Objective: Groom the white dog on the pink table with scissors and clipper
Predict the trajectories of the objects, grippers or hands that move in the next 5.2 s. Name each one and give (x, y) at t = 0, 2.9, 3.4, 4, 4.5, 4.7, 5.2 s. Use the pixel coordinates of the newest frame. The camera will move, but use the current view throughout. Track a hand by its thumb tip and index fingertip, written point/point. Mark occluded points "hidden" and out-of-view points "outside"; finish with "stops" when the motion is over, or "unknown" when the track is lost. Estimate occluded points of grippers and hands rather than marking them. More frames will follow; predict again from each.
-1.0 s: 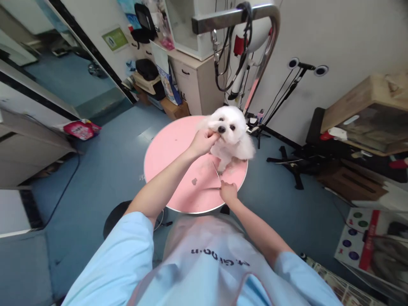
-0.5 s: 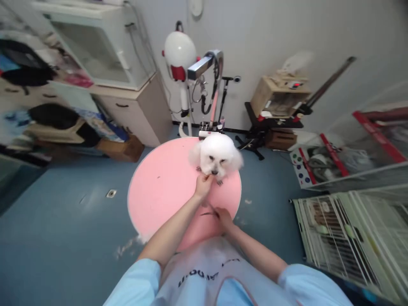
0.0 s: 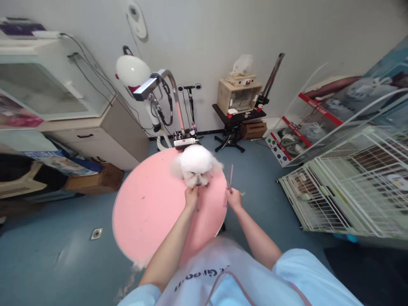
white dog: (196, 165) (199, 165) (198, 163) (203, 159) stops
metal grooming scissors: (228, 192) hidden (225, 183) (209, 175) (204, 178) stops
long metal comb: (231, 178) (213, 204) (212, 209) stops
left hand: (198, 184)/(197, 191) (202, 176)/(203, 178) (203, 176)/(202, 179) (203, 174)/(203, 180) stops
right hand: (226, 188)/(226, 193) (219, 221)/(223, 224) (218, 190)/(218, 185) (203, 186)/(205, 178) (200, 189)/(202, 181) stops

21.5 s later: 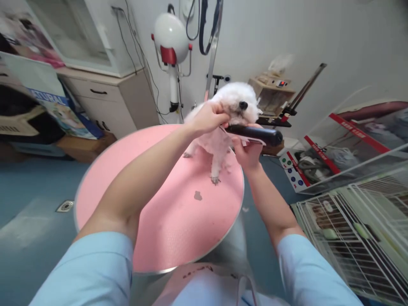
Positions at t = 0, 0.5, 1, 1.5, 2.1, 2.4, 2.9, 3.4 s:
white dog: (224, 119) (228, 110) (222, 111) (223, 109) stops
black and silver electric clipper: (254, 134) (239, 135) (213, 145) (225, 150) (264, 118) (246, 139) (241, 140) (230, 152)
left hand: (225, 119)/(226, 122) (239, 112)/(238, 115) (233, 109)/(232, 112) (226, 107)/(225, 113) (225, 107)/(224, 113) (227, 106)/(226, 113) (223, 107)/(223, 112) (220, 110)/(219, 117)
right hand: (227, 140)/(233, 129) (224, 138)/(228, 128) (204, 149)/(208, 140) (218, 152)/(221, 143) (239, 128)/(246, 116) (234, 144)/(237, 134) (232, 145)/(235, 138) (224, 156)/(226, 152)

